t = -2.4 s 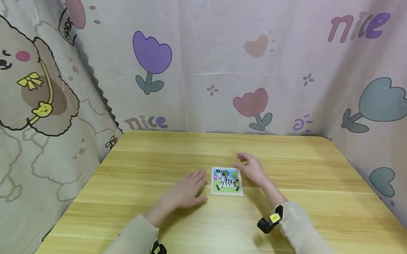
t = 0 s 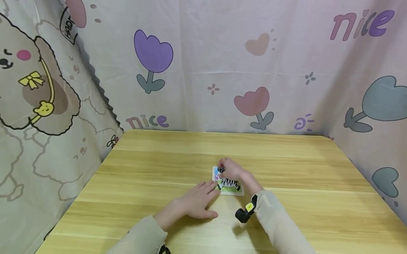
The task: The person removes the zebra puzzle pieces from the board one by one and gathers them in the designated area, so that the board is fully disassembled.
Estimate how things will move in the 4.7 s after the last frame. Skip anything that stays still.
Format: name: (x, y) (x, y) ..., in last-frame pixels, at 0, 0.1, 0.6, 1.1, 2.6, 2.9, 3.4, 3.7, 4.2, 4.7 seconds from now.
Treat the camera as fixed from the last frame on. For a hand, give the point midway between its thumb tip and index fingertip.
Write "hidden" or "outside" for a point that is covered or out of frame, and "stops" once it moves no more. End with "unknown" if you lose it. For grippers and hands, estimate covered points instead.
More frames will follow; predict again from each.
blue corner puzzle piece with zebra head: (218, 171) (218, 170) (219, 171) (244, 165) (253, 168) stops
right hand: (214, 175) (215, 175) (217, 171) (242, 164) (251, 164) (246, 162) (229, 170) (223, 173) (221, 174) (218, 175)

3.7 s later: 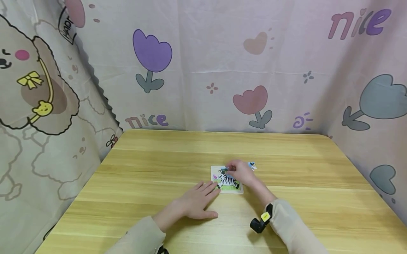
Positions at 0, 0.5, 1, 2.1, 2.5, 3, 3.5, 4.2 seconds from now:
puzzle piece with zebra mane and tree: (225, 171) (225, 171) (226, 170) (225, 169) (226, 169) (226, 169) (227, 167) (258, 163)
right hand: (222, 172) (220, 173) (217, 174) (219, 171) (219, 172) (218, 171) (220, 167) (254, 163)

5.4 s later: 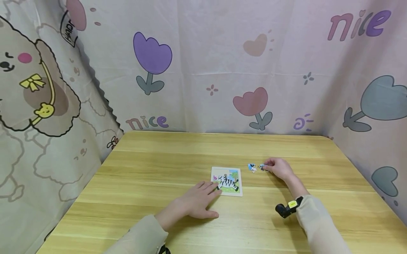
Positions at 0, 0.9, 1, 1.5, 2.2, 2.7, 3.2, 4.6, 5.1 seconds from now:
light blue and green corner puzzle piece: (234, 174) (234, 174) (234, 174) (234, 174) (233, 173) (234, 173) (233, 172) (280, 168) (280, 169)
right hand: (261, 167) (249, 162) (245, 164) (232, 173) (231, 176) (232, 176) (229, 174) (278, 168) (279, 169)

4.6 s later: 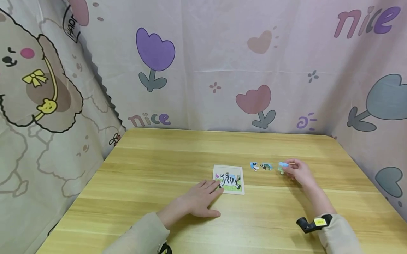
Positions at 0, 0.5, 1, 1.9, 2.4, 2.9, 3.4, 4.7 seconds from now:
puzzle piece with pink zebra nose: (219, 176) (219, 176) (219, 176) (219, 176) (219, 176) (219, 176) (220, 175) (229, 172)
right hand: (281, 167) (282, 168) (278, 168) (269, 162) (237, 168) (219, 177) (217, 180) (226, 175)

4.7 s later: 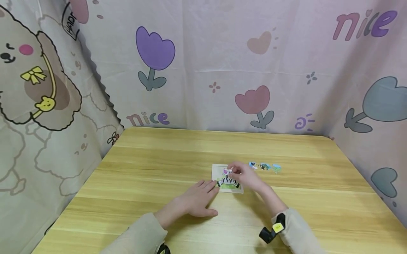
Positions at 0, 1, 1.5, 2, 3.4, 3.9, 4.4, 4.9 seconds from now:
puzzle piece with pink zebra nose: (228, 172) (254, 176) (255, 175) hidden (257, 176) stops
right hand: (225, 175) (251, 177) (254, 176) (245, 169) (224, 180) (224, 179) (226, 178) (227, 177)

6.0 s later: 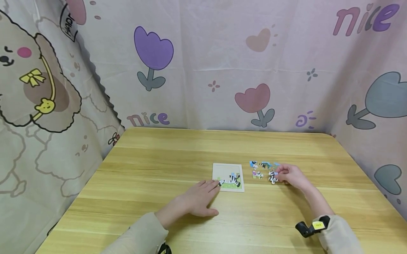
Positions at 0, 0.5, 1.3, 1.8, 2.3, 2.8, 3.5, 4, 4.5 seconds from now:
puzzle piece with zebra rump and tail: (235, 176) (235, 176) (235, 176) (235, 176) (235, 176) (235, 177) (235, 176) (235, 175) (259, 172)
right hand: (272, 176) (270, 175) (268, 174) (250, 172) (234, 178) (234, 180) (234, 180) (235, 176) (261, 174)

